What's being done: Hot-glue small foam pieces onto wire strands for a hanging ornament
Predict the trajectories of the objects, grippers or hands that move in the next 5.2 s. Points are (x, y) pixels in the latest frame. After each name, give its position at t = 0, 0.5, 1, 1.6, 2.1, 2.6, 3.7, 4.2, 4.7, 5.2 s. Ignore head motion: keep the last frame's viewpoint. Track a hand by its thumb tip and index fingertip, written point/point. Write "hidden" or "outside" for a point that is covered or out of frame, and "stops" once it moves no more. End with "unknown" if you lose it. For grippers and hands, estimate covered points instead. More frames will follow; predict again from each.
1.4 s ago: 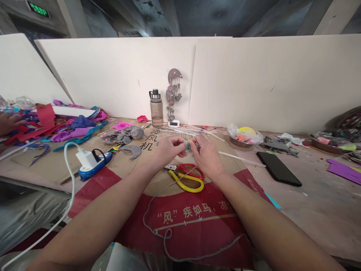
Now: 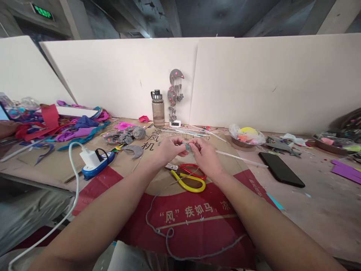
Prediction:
small teal foam piece: (188, 147) (189, 146) (187, 150) (167, 131) (159, 124) (176, 135) stops
blue hot glue gun: hidden hidden hidden (208, 150) (206, 152) (205, 149) (200, 132) (198, 133) stops
left hand: (189, 147)/(185, 147) (192, 147)/(190, 149) (189, 148)/(189, 150) (166, 128)/(164, 130) (159, 122)/(156, 123) (176, 132)/(174, 133) (174, 131)/(170, 134) stops
right hand: (191, 144)/(190, 146) (193, 145)/(192, 147) (192, 147)/(190, 149) (184, 152)/(181, 158) (204, 143)/(209, 152) (203, 153)/(208, 156) (194, 144)/(199, 138) (192, 146)/(194, 140) (192, 147)/(193, 139) (192, 147)/(192, 136)

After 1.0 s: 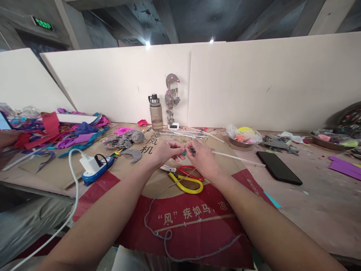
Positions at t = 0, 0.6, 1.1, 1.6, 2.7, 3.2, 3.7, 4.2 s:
small teal foam piece: (184, 153) (164, 134) (156, 128) (173, 138) stops
blue hot glue gun: hidden (204, 152) (203, 154) (202, 151) (195, 134) (193, 136) stops
left hand: (186, 150)/(186, 153) (163, 132)/(161, 134) (156, 126)/(153, 127) (173, 135)/(171, 137) (171, 134)/(167, 137) stops
right hand: (189, 149)/(187, 151) (181, 155)/(178, 160) (200, 144)/(206, 153) (201, 155)/(206, 157) (190, 146)/(195, 140) (188, 148)/(190, 143) (188, 149)/(189, 142) (188, 150)/(189, 139)

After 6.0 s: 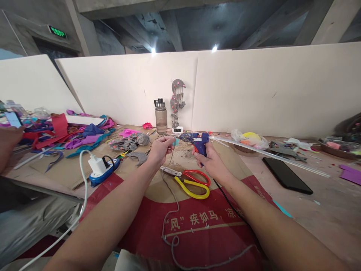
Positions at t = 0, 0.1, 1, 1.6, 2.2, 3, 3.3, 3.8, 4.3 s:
small teal foam piece: (177, 142) (177, 142) (177, 141) (179, 140) (185, 142) (190, 146) stops
blue hot glue gun: (200, 140) (200, 140) (204, 143) (207, 144) (211, 149) (217, 156) stops
left hand: (178, 138)/(173, 142) (178, 138)/(173, 142) (177, 138)/(173, 141) (179, 140)/(179, 142) (184, 143)/(184, 143) (191, 145)/(190, 145) (192, 145)/(189, 147) (191, 146)/(188, 148) (189, 146)/(186, 148)

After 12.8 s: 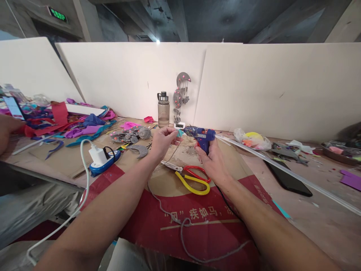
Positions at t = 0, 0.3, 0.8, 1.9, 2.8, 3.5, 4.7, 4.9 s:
small teal foam piece: (180, 133) (180, 133) (181, 133) (181, 133) (189, 138) (191, 140) (190, 143) (191, 145)
blue hot glue gun: (204, 139) (203, 139) (203, 138) (208, 137) (210, 153) hidden hidden hidden
left hand: (180, 131)/(177, 134) (180, 131)/(176, 134) (181, 131)/(177, 134) (180, 131)/(177, 134) (185, 138)/(185, 139) (193, 138)/(188, 141) (191, 142)/(188, 144) (191, 143)/(189, 145)
right hand: (199, 147)/(201, 135) (198, 147)/(200, 137) (198, 147)/(200, 137) (203, 143)/(204, 138) (185, 146)/(192, 142) (193, 143)/(192, 145) stops

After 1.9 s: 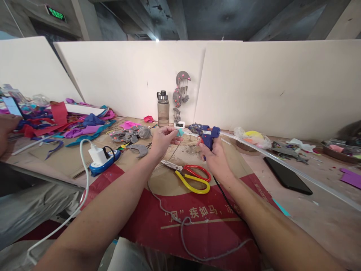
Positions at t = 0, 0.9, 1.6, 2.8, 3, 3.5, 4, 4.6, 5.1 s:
small teal foam piece: (181, 132) (188, 137) (191, 139) (190, 142) (191, 144) (192, 145) (190, 148) stops
blue hot glue gun: (208, 136) (210, 152) hidden hidden hidden hidden hidden hidden hidden
left hand: (180, 131)/(177, 133) (185, 137)/(185, 138) (192, 137)/(188, 140) (190, 141)/(188, 143) (191, 142)/(189, 144) (194, 142)/(191, 146) (193, 142)/(189, 148) (192, 149)/(192, 150) (189, 149)/(190, 150)
right hand: (203, 142)/(204, 137) (185, 146)/(191, 141) (193, 142)/(192, 144) (195, 141)/(193, 143) (195, 142)/(192, 142) (196, 144)/(195, 145) (195, 147)/(194, 148) (195, 149)/(194, 150) (195, 146)/(193, 147)

